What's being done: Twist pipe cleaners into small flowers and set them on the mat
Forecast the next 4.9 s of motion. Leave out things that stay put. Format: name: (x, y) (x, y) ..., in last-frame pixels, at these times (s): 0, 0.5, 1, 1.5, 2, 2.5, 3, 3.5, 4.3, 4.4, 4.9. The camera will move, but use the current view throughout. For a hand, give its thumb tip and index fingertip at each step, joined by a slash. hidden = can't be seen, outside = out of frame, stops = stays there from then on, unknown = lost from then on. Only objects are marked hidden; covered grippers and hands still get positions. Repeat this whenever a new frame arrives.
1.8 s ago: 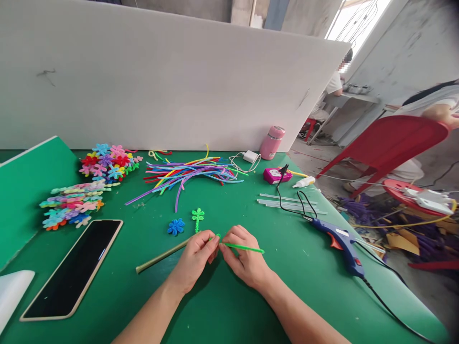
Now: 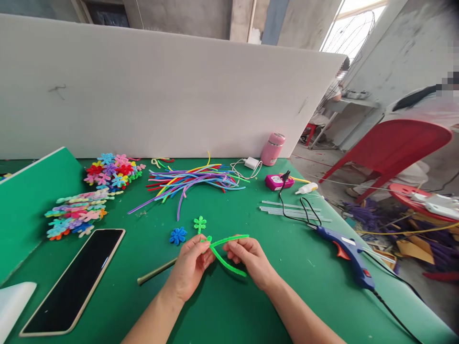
green pipe cleaner flower: (213, 246) (217, 249) (220, 253) (222, 250) (226, 249) (227, 239) (221, 249) (231, 283) (232, 283) (232, 279) (220, 237)
left hand: (212, 243)/(204, 250) (217, 243)/(207, 254) (219, 245)/(214, 254) (221, 246)/(217, 258) (222, 247)/(216, 262) (215, 239)/(221, 243) (226, 253)/(226, 257) (238, 287)/(235, 292) (239, 289)/(228, 301) (236, 279)/(227, 292) (225, 236)/(227, 243)
right hand: (228, 242)/(224, 255) (223, 255)/(218, 247) (225, 257)/(222, 256) (225, 253)/(224, 255) (224, 249)/(227, 260) (241, 230)/(242, 233) (247, 230)/(239, 227) (230, 275)/(230, 277) (228, 278)/(232, 278) (225, 272)/(230, 271) (226, 241)/(221, 233)

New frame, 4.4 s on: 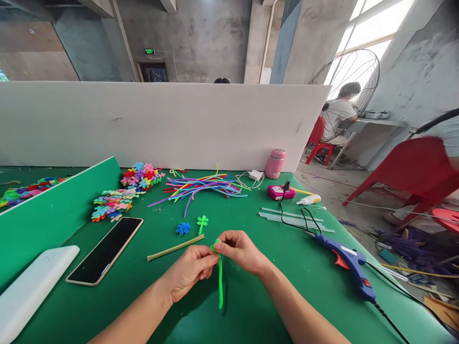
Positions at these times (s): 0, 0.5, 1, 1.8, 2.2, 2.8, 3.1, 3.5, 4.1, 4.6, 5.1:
green pipe cleaner flower: (219, 254) (215, 224) (214, 229) (214, 236) (216, 237) stops
left hand: (222, 253)/(214, 265) (218, 223)/(220, 230) (211, 224)/(212, 231) (216, 229)/(212, 238) (218, 231)/(213, 241) (220, 232)/(215, 242) (224, 235)/(220, 245) (223, 234)/(220, 241) (225, 235)/(219, 243) (221, 234)/(220, 238) (223, 234)/(221, 240)
right hand: (213, 245)/(219, 251) (218, 226)/(216, 222) (219, 234)/(218, 221) (215, 241)/(216, 225) (219, 237)/(218, 222) (219, 234)/(220, 224) (219, 240)/(219, 227) (222, 237)/(222, 226) (220, 244)/(220, 225) (223, 236)/(226, 223) (224, 235)/(223, 226)

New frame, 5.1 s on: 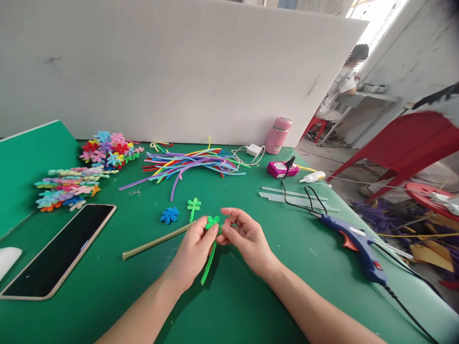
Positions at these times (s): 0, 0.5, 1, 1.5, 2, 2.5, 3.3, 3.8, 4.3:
left hand: (222, 225)/(218, 232) (219, 223)/(216, 228) (220, 226)/(214, 234) (220, 225)/(216, 232) (222, 227)/(218, 236) (225, 232)/(219, 250) (227, 231)/(224, 241) (223, 227)/(221, 238) (221, 228)/(218, 237)
right hand: (223, 228)/(221, 214) (222, 234)/(214, 228) (223, 234)/(217, 231) (224, 235)/(217, 228) (224, 234)/(218, 231) (226, 235)/(230, 245) (228, 238)/(229, 253) (224, 225)/(227, 240) (228, 221)/(229, 234)

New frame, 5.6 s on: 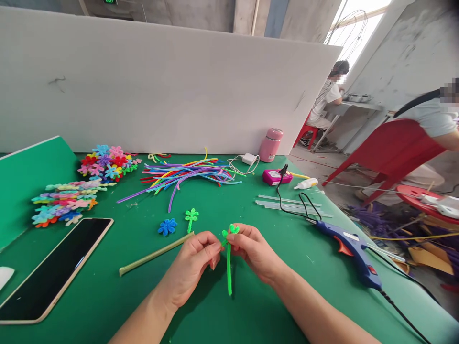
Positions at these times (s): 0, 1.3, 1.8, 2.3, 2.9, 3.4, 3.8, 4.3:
green pipe cleaner flower: (229, 243) (230, 255) (213, 232) (213, 236) (222, 238) (222, 239) (219, 242) (216, 244)
left hand: (223, 242)/(217, 256) (232, 248)/(226, 267) (218, 234)/(222, 236) (211, 231)/(211, 235) (221, 238)/(220, 244) (219, 237)/(220, 244) (214, 232)/(214, 242) (214, 232)/(213, 245)
right hand: (226, 237)/(235, 245) (222, 237)/(230, 247) (220, 236)/(222, 248) (219, 238)/(226, 250) (222, 235)/(227, 248) (224, 236)/(225, 247) (218, 244)/(229, 252) (215, 250)/(226, 256)

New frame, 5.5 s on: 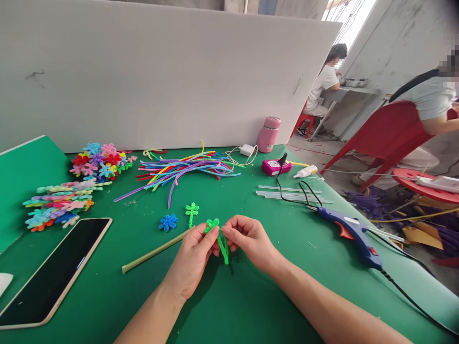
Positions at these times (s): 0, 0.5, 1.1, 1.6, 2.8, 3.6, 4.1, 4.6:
left hand: (221, 226)/(225, 236) (220, 229)/(219, 238) (220, 226)/(220, 239) (219, 225)/(218, 235) (219, 227)/(213, 242) (218, 228)/(214, 237) (219, 230)/(215, 242) (221, 228)/(214, 241)
right hand: (222, 227)/(227, 237) (224, 225)/(229, 233) (222, 227)/(226, 236) (222, 237)/(219, 231) (225, 237)/(222, 229) (222, 239)/(217, 234) stops

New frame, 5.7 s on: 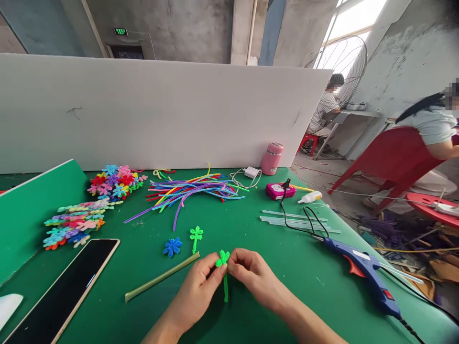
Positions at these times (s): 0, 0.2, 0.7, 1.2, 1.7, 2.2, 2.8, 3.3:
green pipe cleaner flower: (224, 266) (219, 265) (224, 268) (224, 265) (217, 253) (222, 267) (223, 269) (228, 272)
left hand: (229, 264)/(225, 279) (224, 260)/(220, 268) (229, 267)/(226, 279) (228, 263)/(227, 278) (219, 253)/(220, 262) (217, 254)/(213, 271) (227, 263)/(216, 280) (227, 264)/(221, 286)
right hand: (230, 269)/(234, 275) (229, 272)/(223, 268) (231, 269)/(237, 279) (228, 257)/(236, 272) (223, 260)/(230, 273) (227, 275)/(238, 282) (227, 278)/(235, 285) (227, 272)/(234, 284)

